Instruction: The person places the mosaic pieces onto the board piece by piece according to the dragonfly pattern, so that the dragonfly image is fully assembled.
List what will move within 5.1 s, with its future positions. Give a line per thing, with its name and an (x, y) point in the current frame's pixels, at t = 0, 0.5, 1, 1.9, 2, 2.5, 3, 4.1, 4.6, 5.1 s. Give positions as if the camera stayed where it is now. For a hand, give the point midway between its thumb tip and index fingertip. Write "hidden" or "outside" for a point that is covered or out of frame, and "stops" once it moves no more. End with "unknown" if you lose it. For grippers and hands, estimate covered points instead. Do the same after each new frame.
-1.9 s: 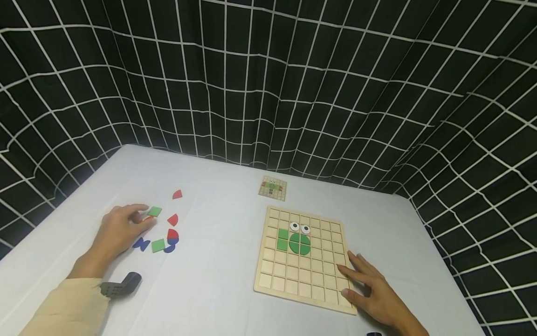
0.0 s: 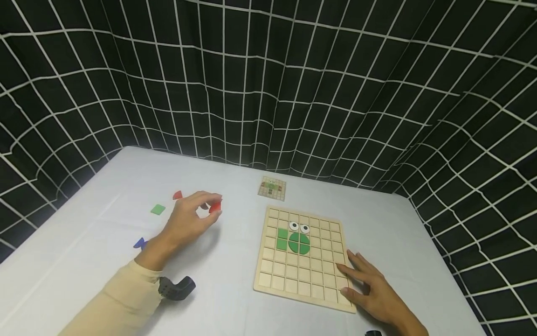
red quarter-circle tile: (215, 207) (244, 212) (262, 221) (271, 229) stops
left hand: (224, 205) (254, 211) (272, 220) (282, 229) (282, 229) (282, 228) (279, 227) (217, 185) (182, 179) (181, 193)

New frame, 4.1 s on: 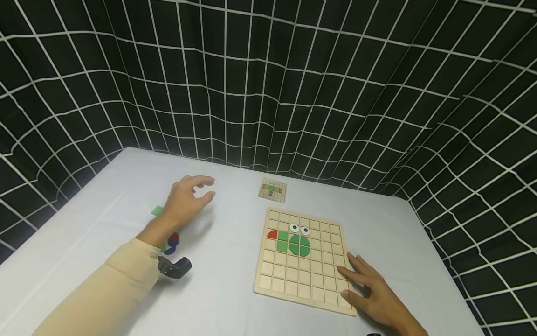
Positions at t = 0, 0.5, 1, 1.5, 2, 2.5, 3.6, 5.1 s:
red quarter-circle tile: (178, 197) (178, 197) (179, 196) (177, 193) (193, 184) (223, 202) (271, 240) (271, 244)
left hand: (218, 186) (183, 180) (181, 195) (182, 193) (198, 183) (229, 202) (280, 240) (259, 223)

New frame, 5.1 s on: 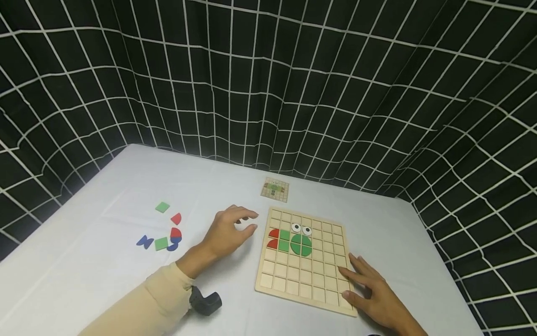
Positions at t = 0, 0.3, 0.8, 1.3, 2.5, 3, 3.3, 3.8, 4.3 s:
green square tile: (162, 207) (162, 207) (162, 207) (162, 207) (171, 192) (204, 195) (224, 198) (267, 214) (298, 225)
left hand: (262, 221) (239, 208) (188, 188) (162, 194) (172, 193) (205, 195) (226, 199) (271, 213) (304, 224)

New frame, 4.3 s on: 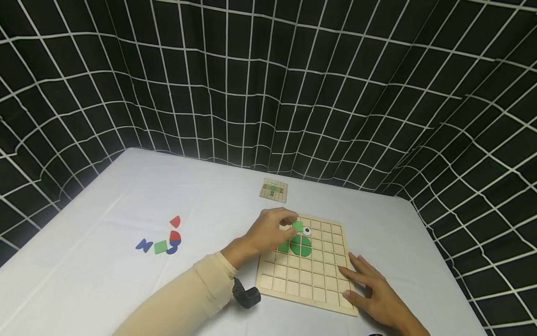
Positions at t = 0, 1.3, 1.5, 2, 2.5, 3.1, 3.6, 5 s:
green square tile: (297, 226) (317, 245) stops
left hand: (303, 224) (324, 243) (324, 242) (324, 239) (300, 222) (260, 208) (210, 203) (166, 243)

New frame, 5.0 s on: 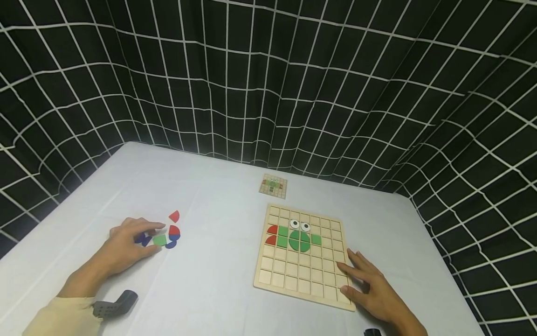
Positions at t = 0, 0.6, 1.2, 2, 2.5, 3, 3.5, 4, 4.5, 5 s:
green square tile: (159, 240) (162, 234) (199, 226) (264, 226) (290, 232) (312, 243) (315, 250) stops
left hand: (166, 237) (164, 234) (202, 224) (268, 223) (297, 231) (318, 242) (322, 250) (323, 250) (326, 250) (314, 234)

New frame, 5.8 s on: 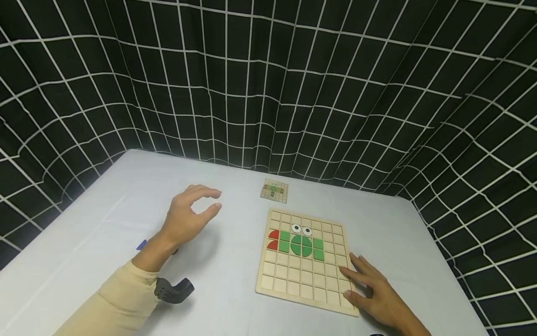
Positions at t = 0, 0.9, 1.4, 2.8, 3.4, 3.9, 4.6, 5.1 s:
red quarter-circle tile: (176, 222) (176, 222) (178, 222) (195, 205) (246, 202) (300, 222) (324, 242) (329, 248)
left hand: (224, 200) (180, 210) (181, 217) (196, 205) (250, 202) (304, 220) (331, 239) (336, 246)

